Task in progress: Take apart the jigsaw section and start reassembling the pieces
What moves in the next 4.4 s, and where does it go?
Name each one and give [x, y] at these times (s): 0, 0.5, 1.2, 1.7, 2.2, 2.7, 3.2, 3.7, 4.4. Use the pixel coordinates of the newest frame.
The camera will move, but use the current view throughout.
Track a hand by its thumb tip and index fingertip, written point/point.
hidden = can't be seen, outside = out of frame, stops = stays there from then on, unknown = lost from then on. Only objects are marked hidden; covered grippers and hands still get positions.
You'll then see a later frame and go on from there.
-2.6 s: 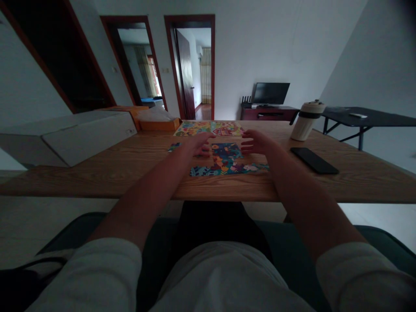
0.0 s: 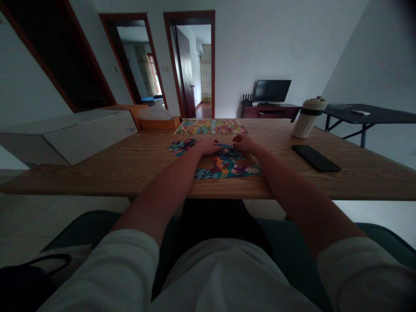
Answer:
right hand: [233, 148]/[233, 144] [228, 156]/[230, 149] [229, 148]/[229, 143] [220, 151]/[226, 148] [224, 151]/[225, 142] [226, 152]/[231, 148] [230, 154]/[228, 147] [233, 151]/[232, 149] [229, 132]/[224, 127]

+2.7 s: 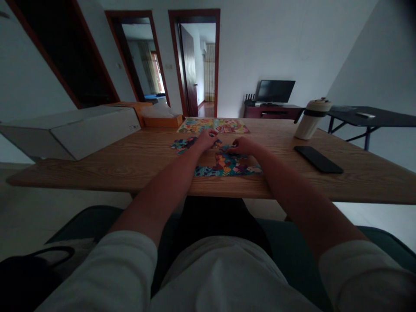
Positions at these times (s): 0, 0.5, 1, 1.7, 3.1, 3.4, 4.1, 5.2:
left hand: [217, 137]/[217, 135] [226, 151]/[230, 146] [225, 151]/[225, 141] [225, 131]/[221, 134] [224, 129]/[228, 129] [224, 128]/[229, 130] [227, 139]/[227, 128] [192, 139]/[188, 135]
right hand: [228, 151]/[233, 147] [232, 154]/[230, 146] [235, 150]/[234, 149] [231, 131]/[226, 127] [217, 146]/[214, 134] [215, 148]/[214, 135] [219, 145]/[216, 129] [230, 145]/[231, 148]

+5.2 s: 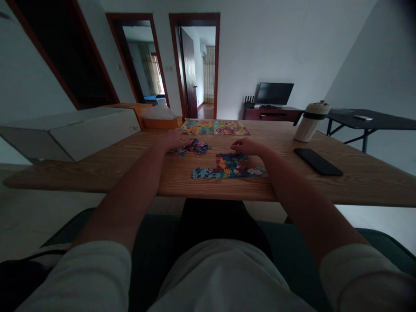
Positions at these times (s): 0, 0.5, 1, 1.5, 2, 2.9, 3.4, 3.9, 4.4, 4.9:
colorful jigsaw puzzle section: [231, 167] [232, 167] [234, 167] [234, 167] [235, 163] [237, 142] [233, 135] [232, 138] [234, 136] [229, 135]
left hand: [193, 141]/[189, 137] [216, 168]/[222, 157] [219, 169]/[226, 154] [223, 167]/[225, 156] [225, 165]/[218, 155] [235, 166]/[224, 163] [229, 136]/[227, 137] [227, 140]/[224, 141] [239, 151]/[237, 151] [228, 145]/[227, 139]
right hand: [231, 147]/[232, 150] [232, 146]/[233, 151] [232, 153]/[230, 155] [231, 156]/[230, 156] [232, 150]/[233, 151] [233, 132]/[236, 134] [234, 128]/[237, 133] [230, 134]/[234, 137] [233, 128]/[236, 131] [231, 126]/[234, 132]

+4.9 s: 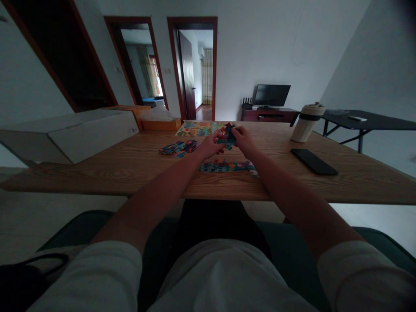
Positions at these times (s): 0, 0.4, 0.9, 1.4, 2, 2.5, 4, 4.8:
colorful jigsaw puzzle section: [226, 136] [223, 139] [229, 167] [224, 167] [223, 158] [222, 158] [212, 159] [214, 163]
left hand: [226, 146]/[225, 140] [224, 138]/[217, 133] [199, 140]/[199, 138] [194, 142]/[189, 137] [218, 160]/[223, 155] [220, 157]/[221, 155] [216, 151]/[216, 153] [211, 172]/[217, 161]
right hand: [229, 127]/[232, 133] [227, 128]/[225, 138] [225, 160]/[227, 156] [234, 170]/[233, 164] [231, 158]/[229, 153] [228, 157]/[230, 159] [242, 156]/[240, 155] [246, 168]/[250, 165]

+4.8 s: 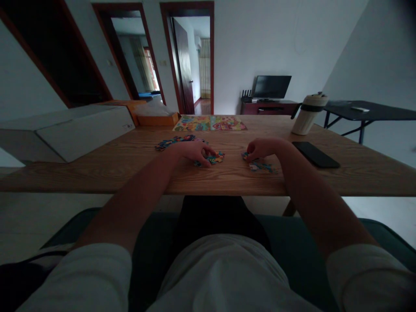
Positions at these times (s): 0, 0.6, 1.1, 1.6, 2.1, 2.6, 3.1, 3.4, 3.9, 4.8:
colorful jigsaw puzzle section: [213, 159] [221, 156] [220, 156] [221, 155] [222, 156] [221, 158] [222, 157] [222, 157] [224, 157] [221, 154]
left hand: [210, 168]/[216, 156] [220, 158]/[220, 150] [216, 162]/[219, 156] [201, 158]/[208, 154] [220, 163]/[227, 152] [219, 163]/[221, 151] [218, 164]/[226, 147] [221, 162]/[225, 150] [222, 164]/[229, 149] [221, 158]/[232, 149]
right hand: [246, 163]/[249, 160] [224, 157]/[220, 148] [226, 160]/[223, 153] [223, 159]/[222, 153] [227, 162]/[222, 151] [237, 159]/[234, 153] [239, 155]/[241, 152] [239, 154]/[241, 151] [263, 175]/[260, 171] [265, 175]/[264, 169]

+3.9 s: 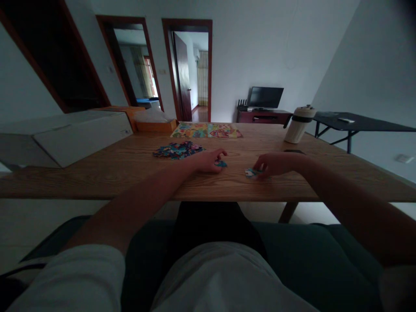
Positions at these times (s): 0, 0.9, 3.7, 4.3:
pile of loose jigsaw pieces: [177, 151] [177, 151] [188, 156] [188, 156]
left hand: [219, 170]/[225, 156] [218, 165]/[228, 156] [193, 158]/[196, 143] [185, 160]/[188, 145]
right hand: [258, 181]/[255, 177] [261, 181]/[259, 176] [191, 139]/[192, 143] [199, 147]/[199, 151]

